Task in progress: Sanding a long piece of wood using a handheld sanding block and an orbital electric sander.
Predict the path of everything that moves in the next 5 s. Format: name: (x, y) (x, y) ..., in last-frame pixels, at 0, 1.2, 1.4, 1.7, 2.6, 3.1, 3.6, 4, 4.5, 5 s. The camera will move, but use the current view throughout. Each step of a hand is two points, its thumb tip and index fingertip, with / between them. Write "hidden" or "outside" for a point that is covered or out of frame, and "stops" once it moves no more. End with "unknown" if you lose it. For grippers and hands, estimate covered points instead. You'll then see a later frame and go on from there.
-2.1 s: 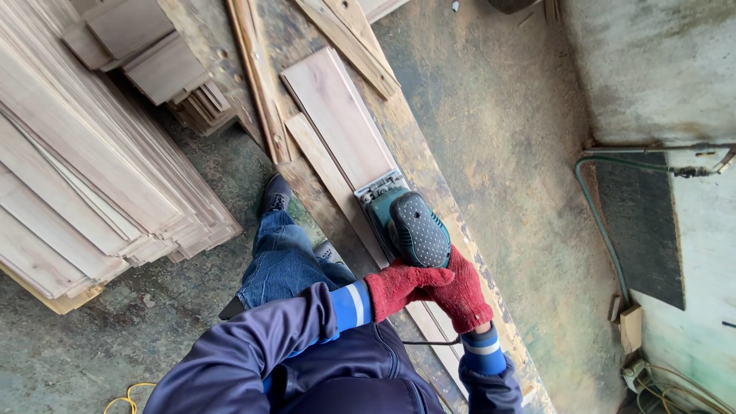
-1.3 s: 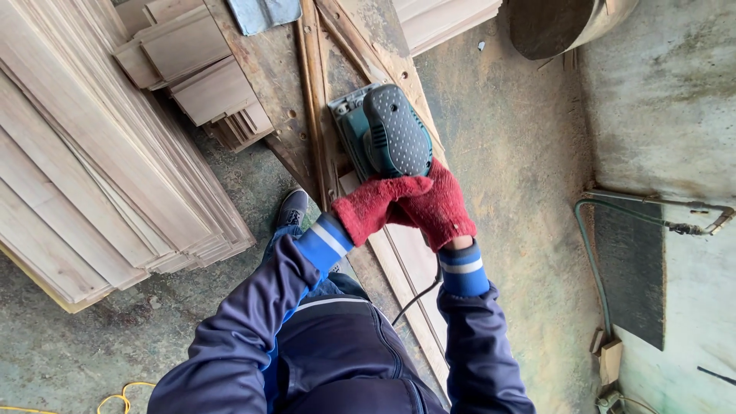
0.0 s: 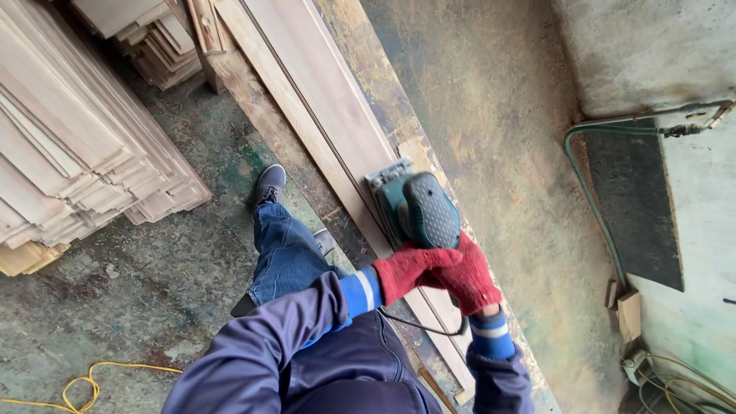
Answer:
teal orbital electric sander: (419, 209) (335, 126) (308, 83) (270, 15) (335, 104) (407, 233) (451, 298) (422, 264) (379, 193) (363, 151)
left hand: (458, 258)/(455, 252) (378, 174)/(382, 167) (355, 131)/(359, 129) (321, 61)/(327, 65) (377, 152)/(380, 153) (441, 278)/(444, 273) (478, 348)/(479, 338) (454, 312)/(452, 301) (419, 233)/(413, 227) (405, 191)/(399, 190)
right hand: (428, 255)/(438, 234) (346, 177)/(354, 149) (324, 139)/(335, 110) (288, 68)/(306, 54) (339, 157)/(366, 143) (420, 272)/(427, 262) (458, 343)/(466, 313) (434, 315)/(440, 288) (389, 242)/(403, 221) (365, 200)/(389, 189)

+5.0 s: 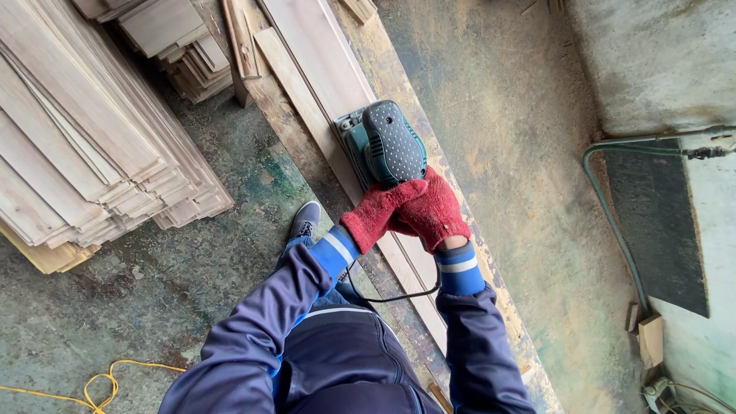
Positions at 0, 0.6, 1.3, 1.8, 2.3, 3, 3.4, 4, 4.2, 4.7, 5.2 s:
teal orbital electric sander: (384, 145) (437, 241) (477, 314) (439, 272) (394, 177) (395, 171) (429, 232) (468, 347) (479, 361) (452, 332) (391, 272)
left hand: (426, 183)/(419, 186) (473, 288)/(466, 284) (508, 369)/(501, 360) (478, 317)/(468, 307) (442, 211)/(427, 208) (441, 211)/(429, 208) (468, 273)/(454, 266) (505, 393)/(493, 377) outside/(502, 402) (490, 382)/(480, 373) (419, 308)/(421, 304)
right hand: (385, 193)/(409, 185) (444, 290)/(454, 265) (483, 363)/(491, 340) (447, 317)/(450, 308) (416, 219)/(419, 202) (417, 215)/(420, 197) (451, 276)/(449, 257) (481, 394)/(483, 377) (495, 409)/(492, 388) (465, 380)/(470, 360) (418, 317)/(416, 290)

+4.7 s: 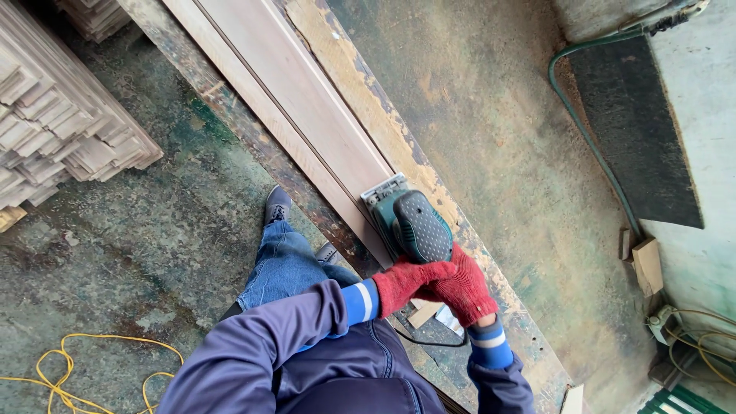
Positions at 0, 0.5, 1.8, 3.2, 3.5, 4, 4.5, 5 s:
teal orbital electric sander: (411, 223) (323, 148) (438, 242) (418, 243) (431, 261) (398, 213) (358, 160) (425, 237)
left hand: (454, 265)/(447, 266) (360, 186)/(368, 190) (481, 286)/(462, 288) (466, 294)/(450, 281) (471, 309)/(467, 308) (445, 250)/(436, 254) (406, 199)/(403, 195) (471, 283)/(459, 280)
right hand: (425, 266)/(434, 252) (353, 187)/(358, 171) (454, 284)/(458, 263) (440, 279)/(446, 270) (451, 312)/(459, 278) (416, 268)/(427, 240) (381, 203)/(386, 185) (444, 267)/(446, 261)

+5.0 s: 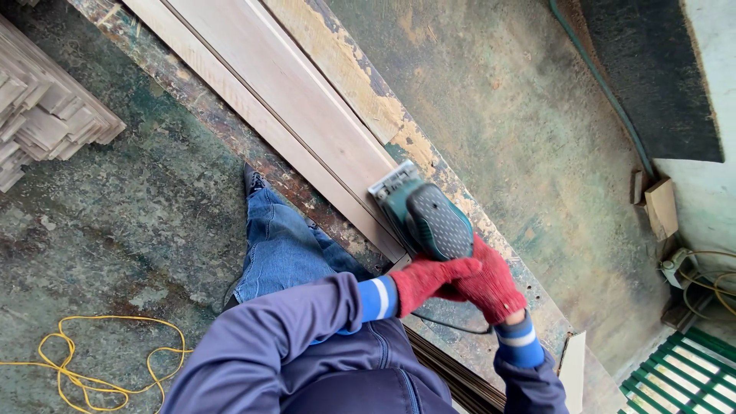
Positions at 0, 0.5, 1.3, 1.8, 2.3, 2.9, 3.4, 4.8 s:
teal orbital electric sander: (425, 217) (448, 248) (406, 215) (373, 166) (325, 91) outside outside outside
left hand: (478, 264)/(465, 259) (496, 299)/(492, 298) (463, 255)/(446, 251) (424, 205)/(410, 213) (367, 125)/(365, 149) (270, 9)/(285, 47) outside outside
right hand: (447, 249)/(450, 241) (473, 298)/(477, 270) (433, 254)/(437, 247) (386, 209)/(402, 197) (351, 144)/(365, 132) (251, 19)/(270, 25) outside outside

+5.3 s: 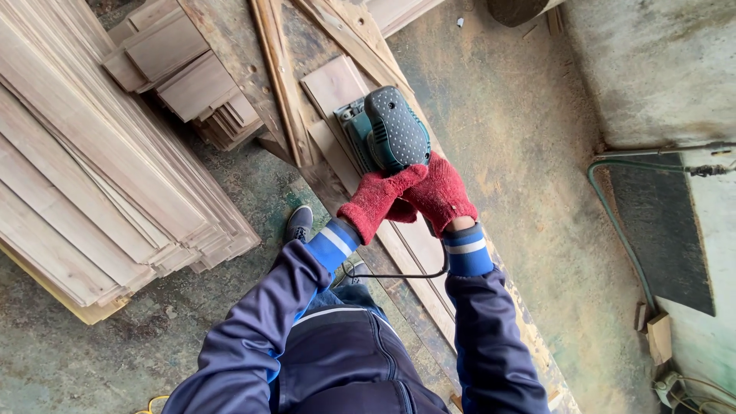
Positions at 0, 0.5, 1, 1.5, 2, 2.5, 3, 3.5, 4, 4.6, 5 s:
teal orbital electric sander: (386, 130) (409, 190) (435, 250) (460, 286) (487, 334) (501, 377) (516, 407) outside outside outside outside
left hand: (423, 175)/(412, 183) (464, 257)/(447, 256) (497, 326)/(474, 318) (549, 383)/(506, 357) outside/(531, 410) outside outside outside outside outside/(491, 412) outside/(497, 397)
right hand: (407, 177)/(412, 168) (443, 255)/(449, 244) (477, 319)/(480, 308) (508, 367)/(510, 357) outside outside outside outside outside outside outside

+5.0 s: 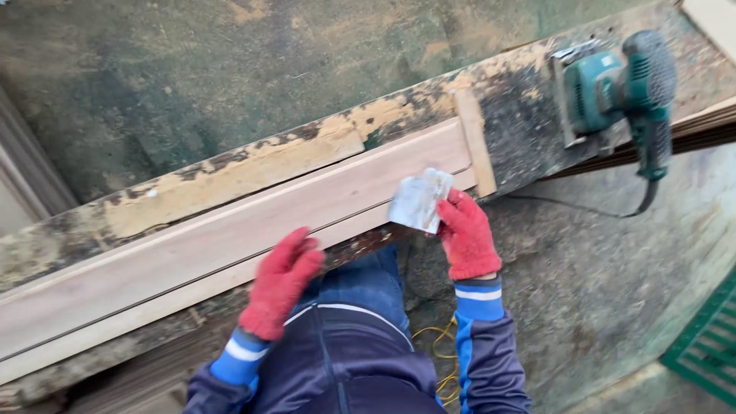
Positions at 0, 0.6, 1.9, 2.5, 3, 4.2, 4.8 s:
small white piece of sandpaper: (419, 200) (343, 250) (419, 177) (413, 178) (424, 195) (233, 252) (225, 236)
left hand: (321, 262)/(304, 230) (293, 232)/(297, 225) (221, 221)/(170, 191) (220, 219)/(169, 191) (221, 216)/(167, 189) (199, 209)/(141, 184) (160, 212)/(91, 180)
right hand: (441, 205)/(440, 187) (347, 254)/(347, 228) (401, 197)/(414, 174) (387, 195)/(402, 174) (404, 211)/(413, 193) (249, 262)/(241, 233) (229, 246)/(224, 218)

